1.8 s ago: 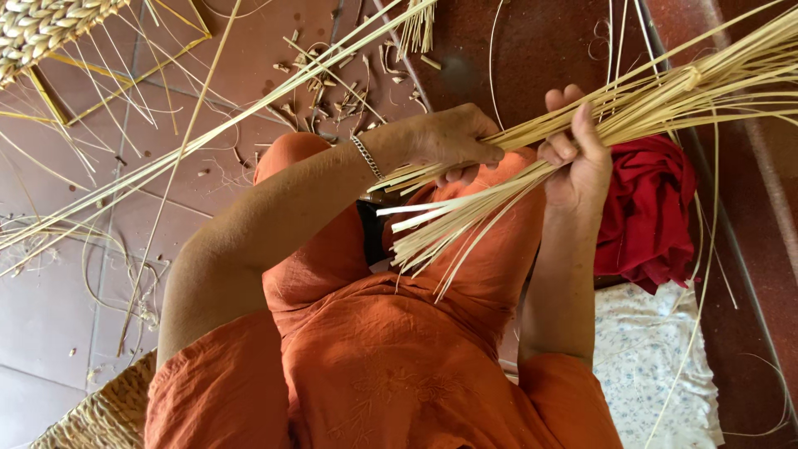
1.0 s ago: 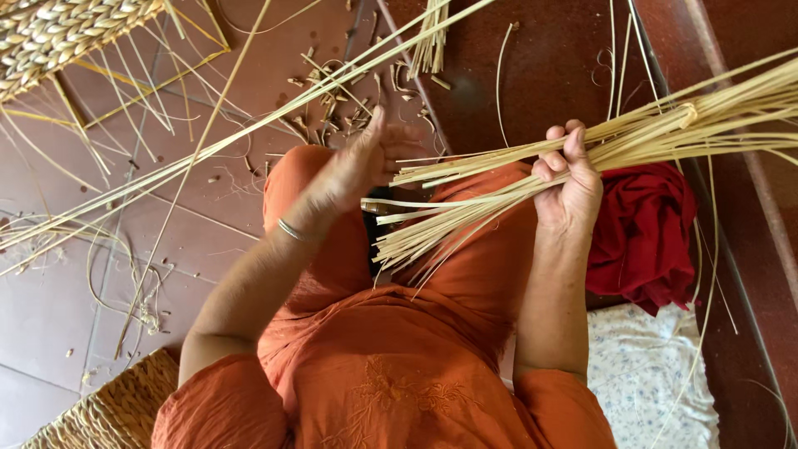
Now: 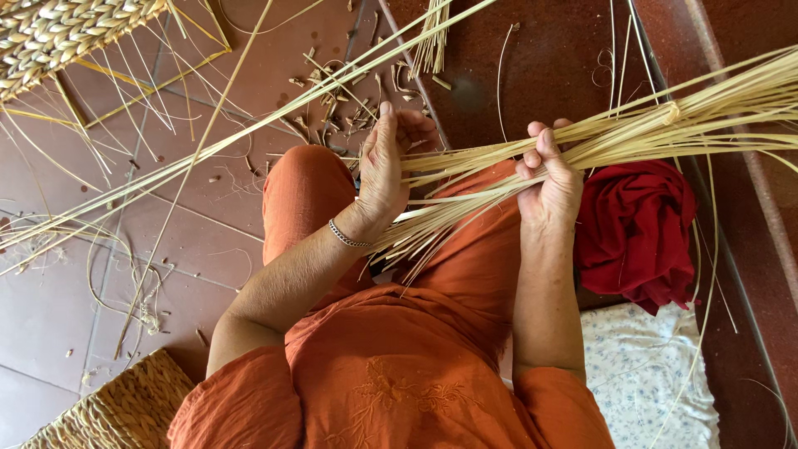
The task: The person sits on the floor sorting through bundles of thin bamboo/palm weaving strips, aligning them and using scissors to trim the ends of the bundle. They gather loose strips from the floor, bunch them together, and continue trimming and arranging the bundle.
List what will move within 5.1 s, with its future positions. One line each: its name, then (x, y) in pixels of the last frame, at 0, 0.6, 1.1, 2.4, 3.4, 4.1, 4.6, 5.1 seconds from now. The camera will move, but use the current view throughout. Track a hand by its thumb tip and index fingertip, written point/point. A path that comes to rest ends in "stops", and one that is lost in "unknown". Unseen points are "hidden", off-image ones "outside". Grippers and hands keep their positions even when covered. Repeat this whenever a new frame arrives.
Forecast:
left hand: (385, 106)/(418, 124) (443, 166)/(443, 160) (390, 163)/(382, 158) (407, 175)/(410, 176) (416, 165)/(418, 157) (408, 180)/(409, 167) (420, 176)/(415, 173) (356, 129)/(401, 126)
right hand: (551, 131)/(561, 122) (554, 126)/(565, 119) (566, 122)/(571, 112) (573, 120)/(575, 115) (581, 124)/(584, 120) (582, 121)/(586, 116) stops

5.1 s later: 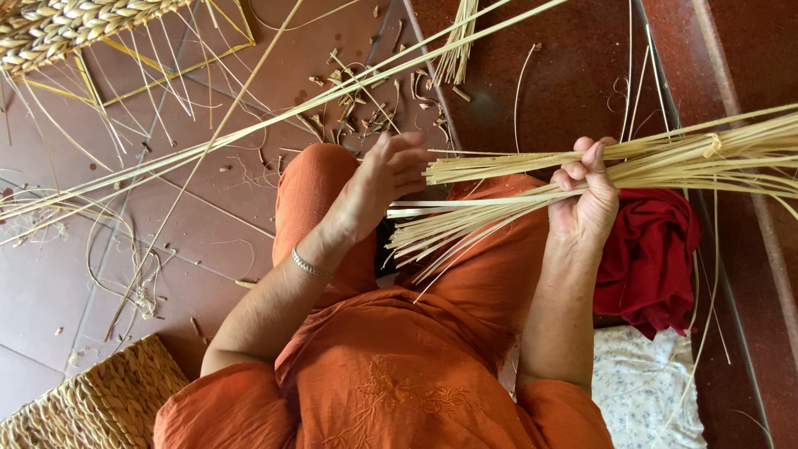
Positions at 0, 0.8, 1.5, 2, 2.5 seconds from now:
left hand: (382, 135)/(423, 136) (485, 181)/(466, 203) (452, 204)/(448, 220) (447, 207)/(450, 212) (454, 201)/(455, 209)
right hand: (605, 147)/(607, 144) (588, 155)/(592, 151) (641, 156)/(621, 148) (629, 153)/(609, 147) (646, 147)/(618, 151)

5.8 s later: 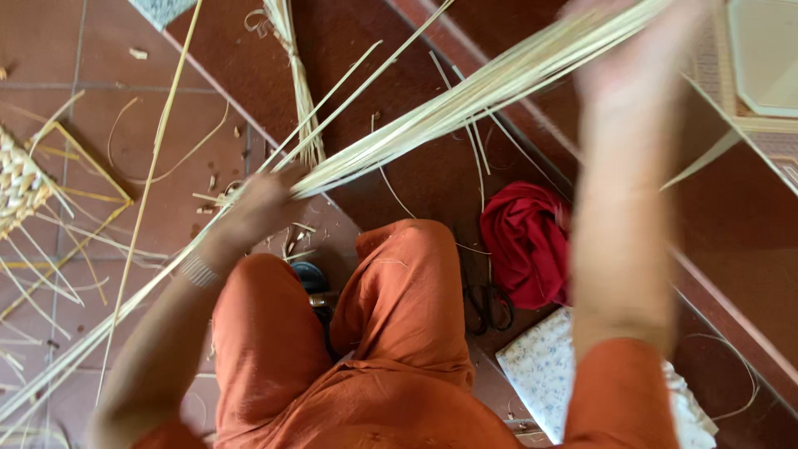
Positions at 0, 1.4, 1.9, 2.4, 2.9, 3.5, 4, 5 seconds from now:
bundle of thin pale weaving strips: (455, 106) (356, 251) (346, 232) (362, 252) (369, 252) (367, 249) (360, 247) (366, 259)
left hand: (300, 199)/(310, 169) (363, 289)/(336, 227) (354, 251)/(350, 253) (365, 265)/(367, 268) (369, 268)/(378, 243) (362, 264)/(374, 250) (361, 267)/(357, 268) (362, 268)/(368, 267)
right hand: outside/(611, 31) (308, 265)/(314, 248) (361, 282)/(360, 272) (418, 233)/(422, 217) (414, 235)/(418, 214) (409, 248)/(409, 233) (385, 264)/(389, 233) (410, 243)/(403, 226)

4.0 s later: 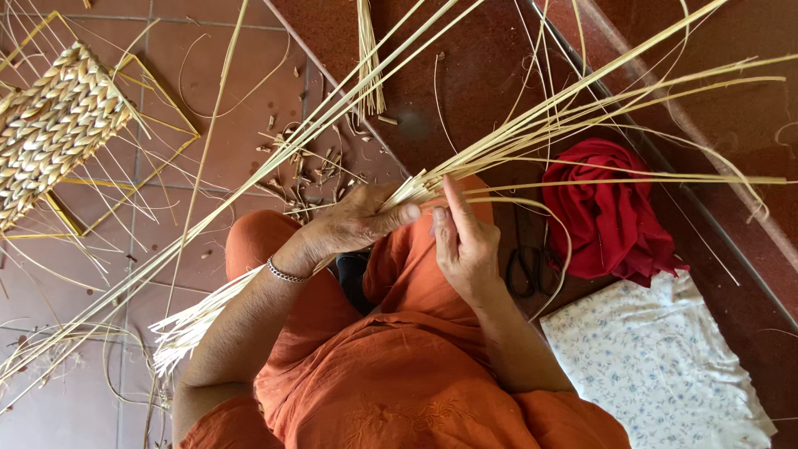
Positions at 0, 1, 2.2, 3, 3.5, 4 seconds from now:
bundle of thin pale weaving strips: (414, 192) (419, 205) (410, 196) (415, 195) (390, 188) (400, 191)
left hand: (414, 212)/(408, 215) (415, 214)/(419, 216) (408, 208)/(419, 212) (417, 208)/(427, 195) (453, 156)/(449, 146) (480, 157)/(489, 150)
right hand: (440, 211)/(448, 177) (467, 192)/(461, 174) (453, 198)/(432, 188) (444, 202)/(442, 198) (478, 142)/(454, 136) (512, 148)/(499, 142)

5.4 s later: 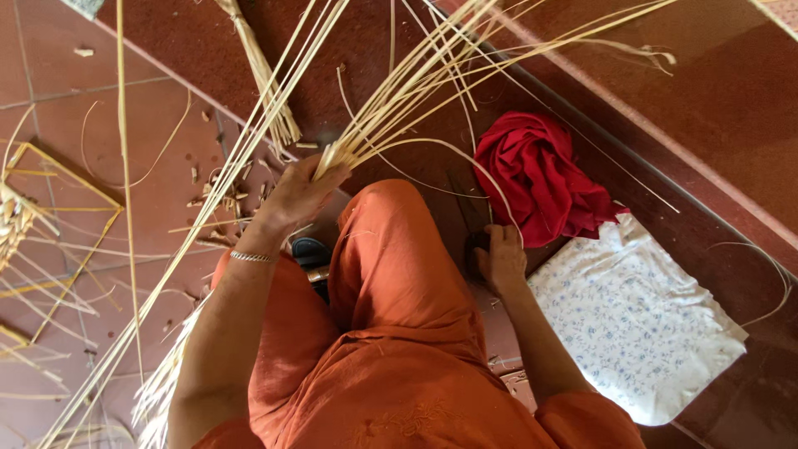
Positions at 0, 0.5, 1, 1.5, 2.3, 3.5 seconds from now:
bundle of thin pale weaving strips: (318, 175) (329, 176) (362, 176) (375, 188) (381, 189) (382, 186)
black scissors: (474, 239) (490, 237) (469, 234) (441, 202) stops
left hand: (346, 170)/(348, 176) (369, 164)/(371, 166) (395, 168)/(396, 176) (410, 181)/(414, 191) (414, 176)/(412, 198) (416, 173)/(424, 182)
right hand: (476, 252)/(487, 227) (487, 255)/(499, 230) (477, 256)/(463, 228) (449, 217)/(433, 201) (434, 226)/(439, 217) (434, 215)/(440, 212)

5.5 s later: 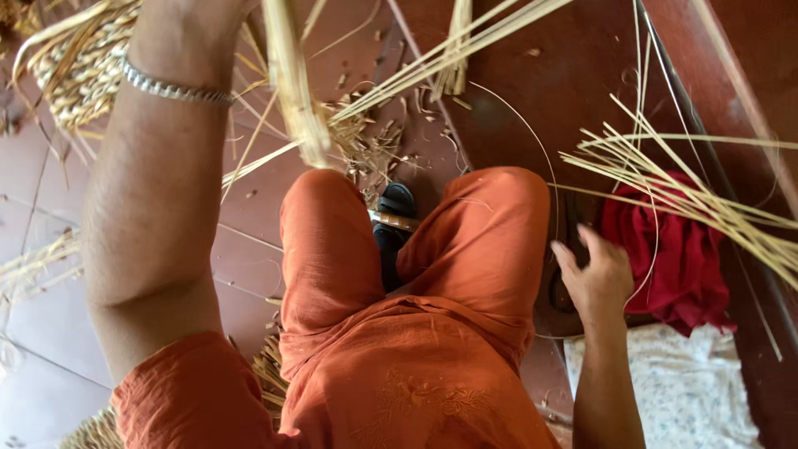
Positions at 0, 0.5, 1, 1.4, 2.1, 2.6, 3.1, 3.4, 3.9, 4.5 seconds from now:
bundle of thin pale weaving strips: hidden (352, 59) (380, 78) (226, 118) (199, 123) (219, 133) (347, 108) (276, 90) (353, 61) (522, 84)
single thin tying strip: hidden (460, 183) (460, 183) (445, 180) (431, 178) (428, 131) (423, 154) (425, 139) (427, 112) (413, 85)
right hand: (549, 246)/(578, 225) (341, 185)/(351, 108) (380, 126)/(381, 111) (339, 149)/(327, 135) (450, 195)/(456, 192) (440, 144)/(433, 141) (432, 169)/(424, 155) (468, 190)/(470, 158) (437, 135)/(432, 116) (445, 133)/(445, 127)

